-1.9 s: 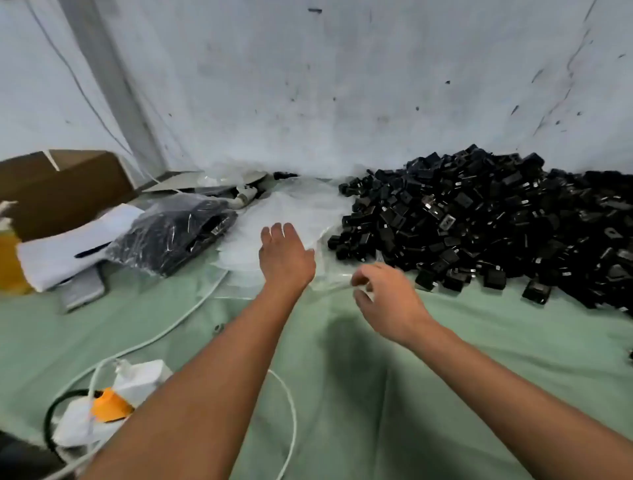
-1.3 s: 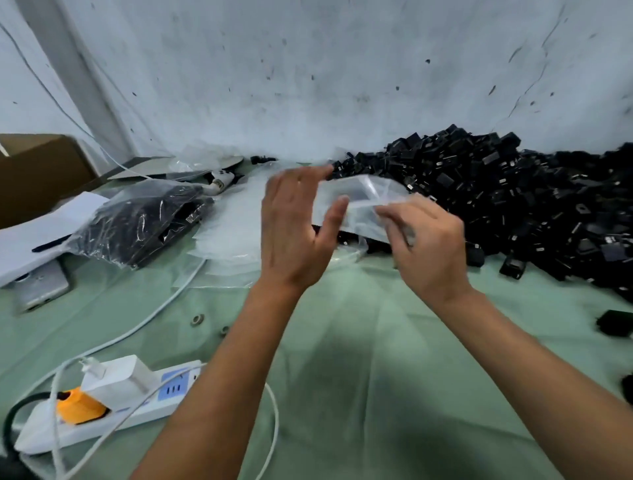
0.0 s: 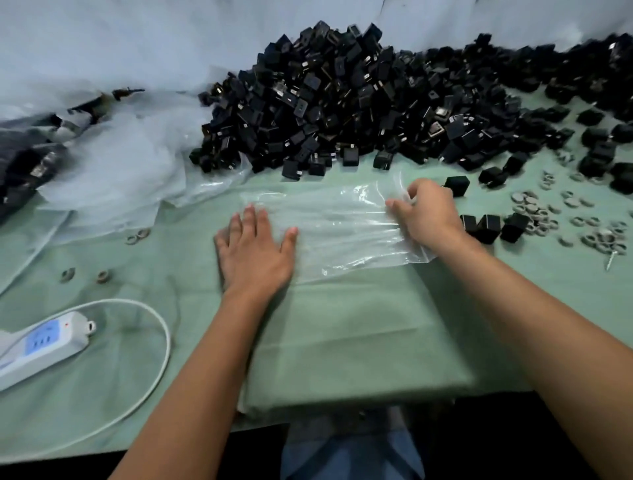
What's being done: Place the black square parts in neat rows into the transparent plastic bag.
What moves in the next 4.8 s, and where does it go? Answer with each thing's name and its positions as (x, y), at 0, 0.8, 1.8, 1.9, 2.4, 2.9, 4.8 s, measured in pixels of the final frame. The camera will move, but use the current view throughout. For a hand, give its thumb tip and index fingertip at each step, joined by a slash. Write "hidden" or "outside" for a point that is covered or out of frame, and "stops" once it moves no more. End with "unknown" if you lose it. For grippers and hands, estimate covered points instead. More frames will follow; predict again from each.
transparent zip bag: (336, 230) (326, 238) (320, 243) (317, 245) (325, 237) (324, 238) (358, 232)
black square charger plug: (468, 226) (468, 226) (468, 226) (468, 226) hidden hidden (270, 247)
left hand: (293, 228)/(262, 207) (324, 194)/(290, 169) (302, 216)/(268, 193) (300, 216)/(267, 193) (363, 188)/(353, 194) (397, 213)/(395, 225) (302, 149)/(297, 164)
right hand: (389, 198)/(404, 206) (397, 201)/(403, 188) (344, 216)/(351, 194) (354, 209)/(362, 196) (446, 205)/(454, 200) (429, 210)/(441, 201) (280, 258)/(269, 249)

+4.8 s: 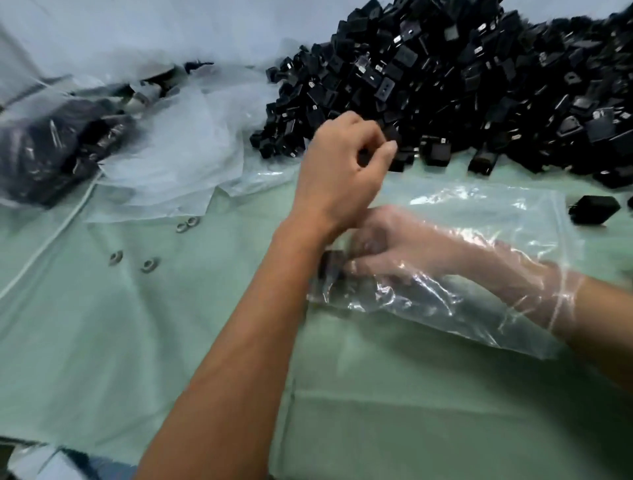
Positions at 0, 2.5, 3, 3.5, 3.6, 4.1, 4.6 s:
transparent zip bag: (450, 262) (430, 279) (429, 264) (420, 266) (417, 258) (401, 242) (418, 240)
black square charger plug: (332, 267) hidden hidden (289, 268) (289, 268) (289, 268) hidden
black square charger plug: outside outside outside outside outside outside (625, 243)
left hand: (388, 144)/(378, 162) (327, 199)/(324, 184) (324, 192)/(319, 177) (322, 192)/(317, 178) (321, 191)/(316, 178) (335, 180)/(314, 158) (393, 166)/(364, 160)

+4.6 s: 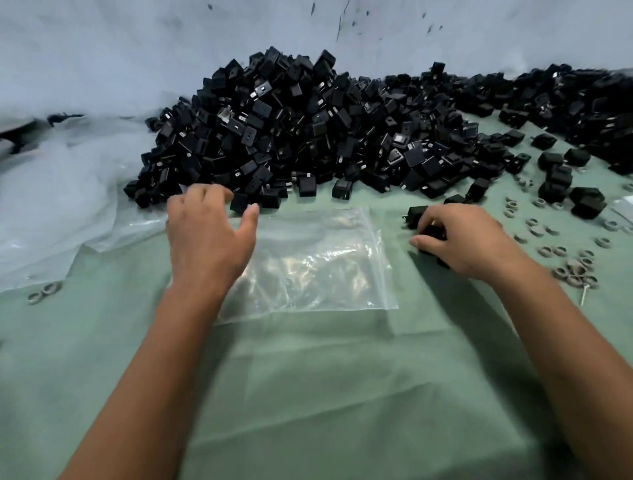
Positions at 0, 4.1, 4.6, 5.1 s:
transparent zip bag: (292, 263) (321, 282) (319, 282) (296, 267)
black square charger plug: (436, 239) hidden (187, 293) (187, 293)
left hand: (253, 203)/(231, 199) (202, 223)/(196, 217) (199, 223)/(195, 218) (194, 226)/(190, 216)

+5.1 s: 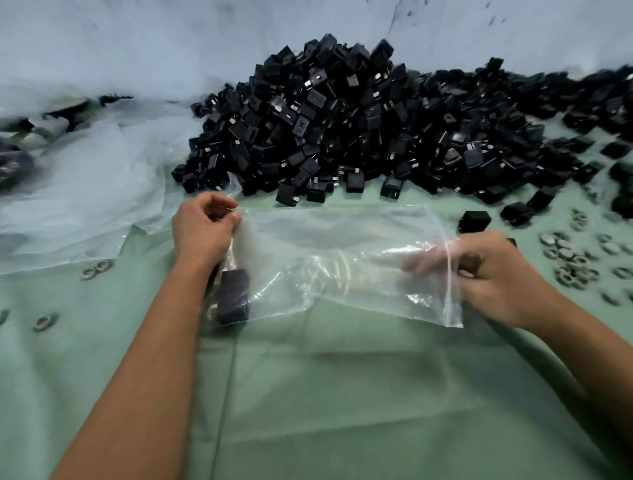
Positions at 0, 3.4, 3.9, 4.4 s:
transparent zip bag: (338, 265) (355, 273) (353, 269) (344, 266)
black square charger plug: (509, 244) hidden (243, 258) hidden
left hand: (241, 215)/(238, 205) (239, 211)/(232, 203) (241, 212)/(235, 203) (258, 184)/(252, 181)

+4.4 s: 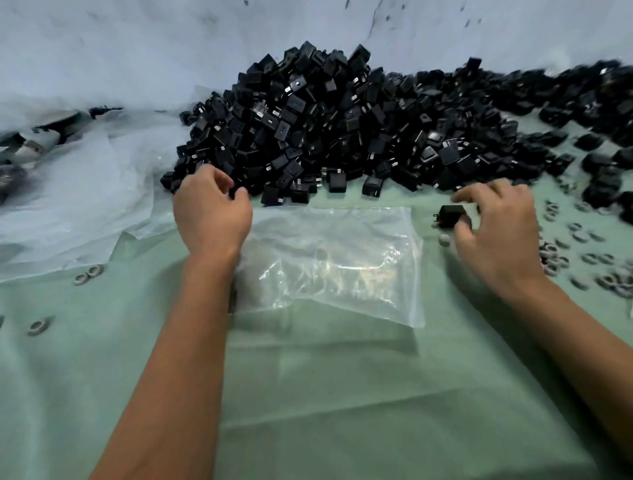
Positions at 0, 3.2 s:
transparent zip bag: (326, 262) (343, 270)
black square charger plug: (451, 216) (256, 245)
left hand: (240, 187)/(234, 185) (215, 188)/(235, 212)
right hand: (462, 215)/(454, 199) (256, 241)/(250, 245)

